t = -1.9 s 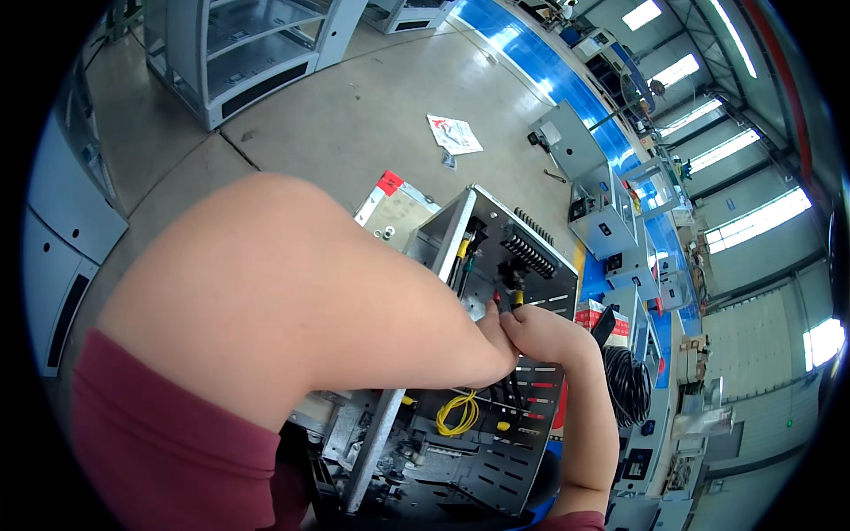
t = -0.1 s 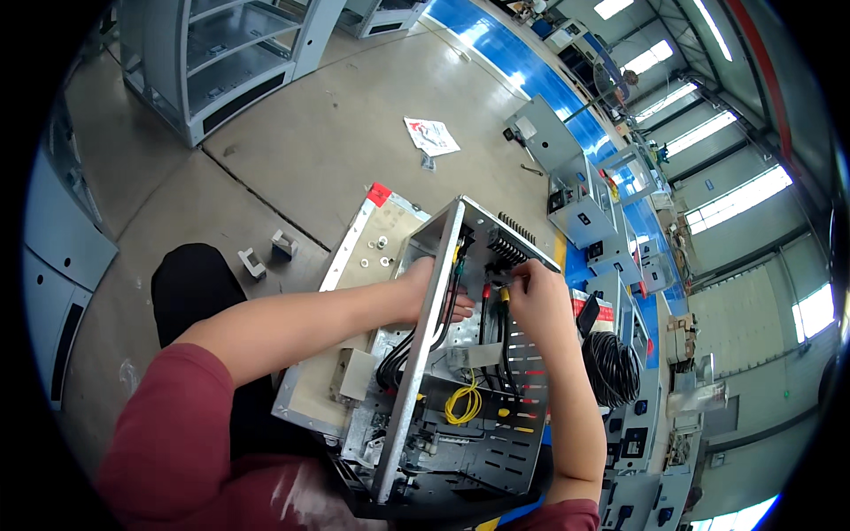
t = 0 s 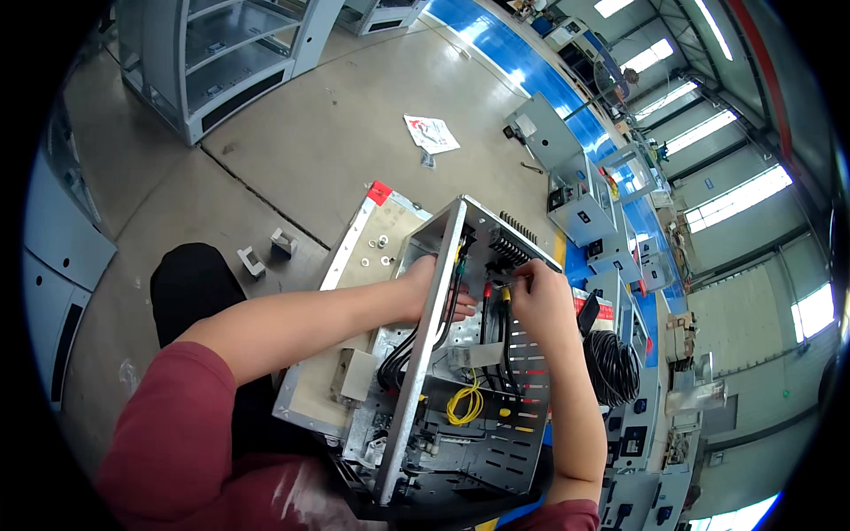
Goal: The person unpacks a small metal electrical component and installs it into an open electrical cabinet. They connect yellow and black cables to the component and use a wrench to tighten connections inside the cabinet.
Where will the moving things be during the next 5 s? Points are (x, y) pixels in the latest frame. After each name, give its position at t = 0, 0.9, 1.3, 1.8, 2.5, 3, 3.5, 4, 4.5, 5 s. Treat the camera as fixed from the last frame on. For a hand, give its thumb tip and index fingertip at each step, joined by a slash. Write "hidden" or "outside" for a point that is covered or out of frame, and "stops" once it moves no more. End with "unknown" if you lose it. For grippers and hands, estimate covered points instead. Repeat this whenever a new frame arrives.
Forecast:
silver wrench: (503, 279) (488, 308) (491, 315) (513, 272) (512, 268) (506, 276) (506, 286) (485, 304) (504, 282) (506, 275)
left hand: (451, 261)/(472, 289) (452, 256)/(482, 281) (453, 255)/(482, 276) (455, 255)/(479, 276) (452, 253)/(479, 272) (451, 252)/(479, 272) (449, 254)/(477, 272) (440, 247)/(479, 272) (449, 253)/(477, 272) (453, 251)/(479, 273)
right hand: (525, 277)/(523, 278) (489, 330)/(496, 345) (499, 330)/(507, 337) (540, 274)/(535, 276) (536, 258)/(533, 265) (524, 278)/(527, 280) (524, 301)/(526, 302) (480, 324)/(490, 340) (530, 303)/(530, 295) (532, 289)/(528, 278)

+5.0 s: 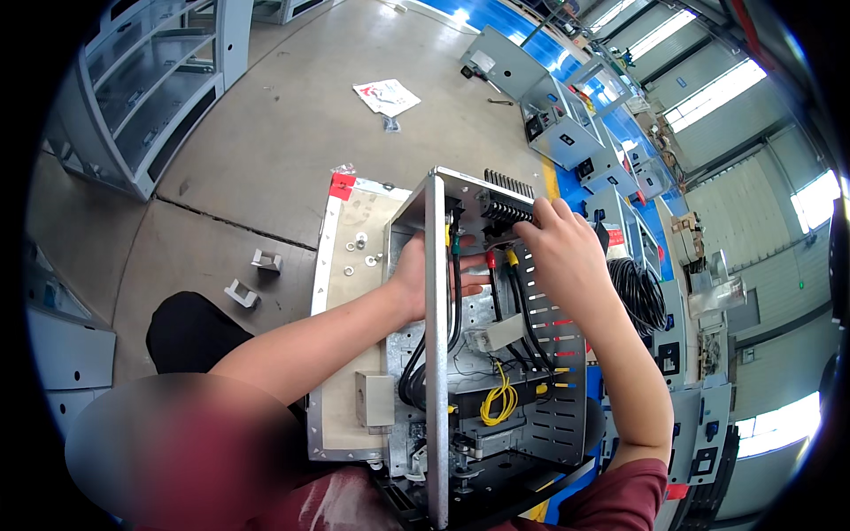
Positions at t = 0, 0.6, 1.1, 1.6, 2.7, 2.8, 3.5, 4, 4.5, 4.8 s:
silver wrench: (507, 240) (514, 254) (537, 253) (494, 272) (493, 281) (485, 280) (510, 253) (505, 256) (493, 260) (492, 258)
right hand: (540, 250)/(533, 238) (541, 275)/(533, 256) (522, 283)/(519, 261) (500, 316)/(512, 274) (489, 312)/(494, 327) (494, 308)/(491, 321) (524, 267)/(526, 262) (512, 284)/(516, 264) (491, 317)/(508, 265) (492, 316)/(508, 266)

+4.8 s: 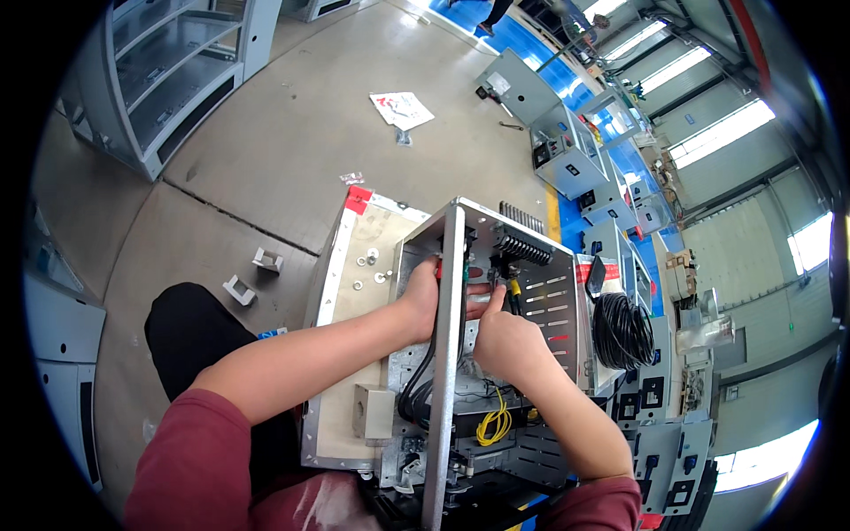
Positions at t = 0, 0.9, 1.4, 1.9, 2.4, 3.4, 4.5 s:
right hand: (489, 339)/(509, 291) (530, 301)/(531, 296) (511, 303)/(515, 309) (498, 291)/(498, 303) (495, 293)/(492, 306) (483, 285)/(483, 311) (483, 291)/(488, 314)

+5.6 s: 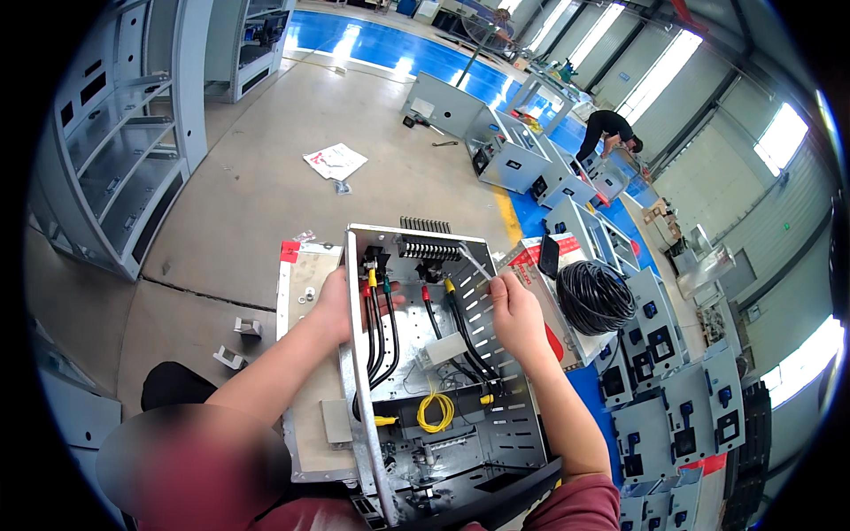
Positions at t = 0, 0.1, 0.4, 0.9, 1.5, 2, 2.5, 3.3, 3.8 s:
open metal electrical cabinet with cables: (428, 368) (422, 369) (412, 369) (453, 382) (459, 375) (456, 374) (448, 376) stops
silver wrench: (478, 264) (485, 265) (524, 264) (545, 267) (529, 257) (522, 252) (518, 254) (504, 254) (503, 257)
left hand: (357, 259)/(387, 272) (351, 260)/(378, 271) (344, 262)/(365, 273) (374, 265)/(385, 260) (433, 326)/(421, 335) (456, 333)/(440, 344) (455, 323)/(442, 328) (457, 330)/(453, 331) (447, 348)/(452, 330)
right hand: (496, 281)/(494, 293) (500, 280)/(494, 291) (523, 284)/(508, 298) (533, 284)/(525, 302) (517, 276)/(507, 286) (511, 273)/(503, 284) (508, 279)/(497, 286) (504, 282)/(491, 295) (501, 284)/(490, 296)

